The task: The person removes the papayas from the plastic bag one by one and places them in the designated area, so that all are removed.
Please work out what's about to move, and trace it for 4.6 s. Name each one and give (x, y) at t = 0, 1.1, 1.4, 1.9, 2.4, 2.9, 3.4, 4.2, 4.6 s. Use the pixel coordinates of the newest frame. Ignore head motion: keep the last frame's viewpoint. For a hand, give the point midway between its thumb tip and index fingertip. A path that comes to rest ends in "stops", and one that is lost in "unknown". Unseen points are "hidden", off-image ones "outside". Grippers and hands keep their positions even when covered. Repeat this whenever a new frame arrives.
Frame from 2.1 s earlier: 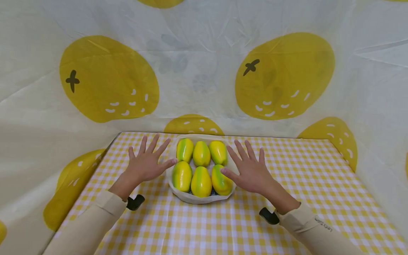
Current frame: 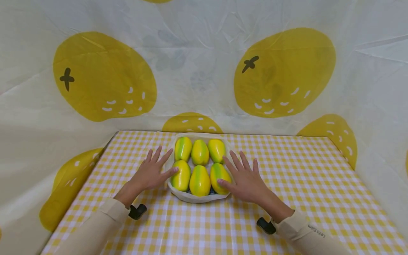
yellow-green papaya: (220, 178) (220, 178) (220, 178) (220, 178) (220, 177) (220, 177) (219, 176) (224, 174) (226, 171)

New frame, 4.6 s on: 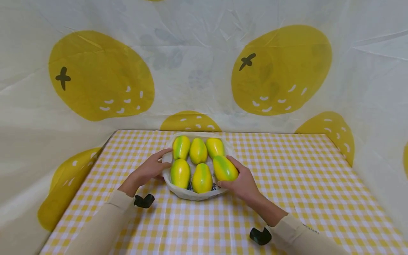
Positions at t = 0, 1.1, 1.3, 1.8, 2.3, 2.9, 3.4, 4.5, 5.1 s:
yellow-green papaya: (225, 169) (236, 159) (239, 157) (245, 153) (247, 151) (252, 148) (257, 145) (267, 142) (272, 140)
right hand: (227, 169) (238, 158) (240, 156) (247, 153) (250, 150) (254, 147) (259, 145) (269, 141) (274, 139)

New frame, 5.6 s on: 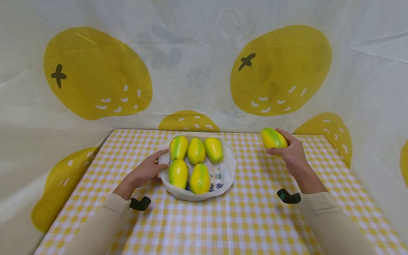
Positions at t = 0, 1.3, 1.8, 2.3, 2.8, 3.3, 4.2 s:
yellow-green papaya: (274, 140) (284, 141) (289, 141) (291, 141) (293, 141) (296, 142) (300, 144)
right hand: (276, 139) (286, 140) (290, 139) (293, 138) (295, 138) (297, 139) (302, 142)

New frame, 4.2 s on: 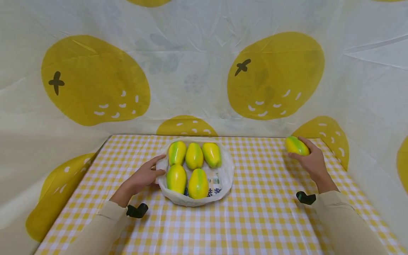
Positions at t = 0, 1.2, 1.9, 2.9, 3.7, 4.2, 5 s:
yellow-green papaya: (297, 147) (300, 151) (300, 155) stops
right hand: (299, 145) (302, 148) (303, 151) (304, 150) (297, 145) (288, 146) (271, 153)

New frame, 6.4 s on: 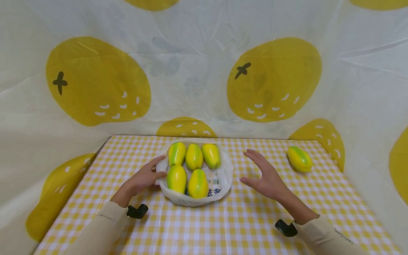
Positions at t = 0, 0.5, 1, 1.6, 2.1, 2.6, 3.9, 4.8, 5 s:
yellow-green papaya: (198, 184) (198, 184) (198, 184) (198, 184) (198, 184) (198, 184) (195, 183) (204, 181) (206, 181)
right hand: (247, 166) (240, 170) (232, 173) (221, 176) (213, 178) (204, 178) (193, 181) (203, 178) (204, 178)

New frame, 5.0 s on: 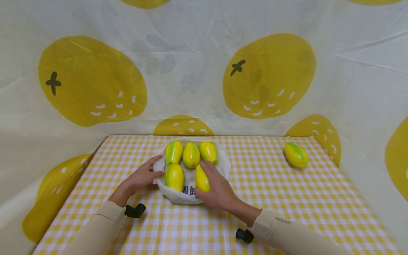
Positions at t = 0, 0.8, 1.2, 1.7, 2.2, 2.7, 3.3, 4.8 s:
yellow-green papaya: (203, 178) (210, 175) (215, 172) (223, 165) (230, 162) (237, 158) (243, 155) (256, 151)
right hand: (202, 176) (209, 173) (214, 169) (222, 163) (229, 160) (236, 156) (243, 153) (256, 148)

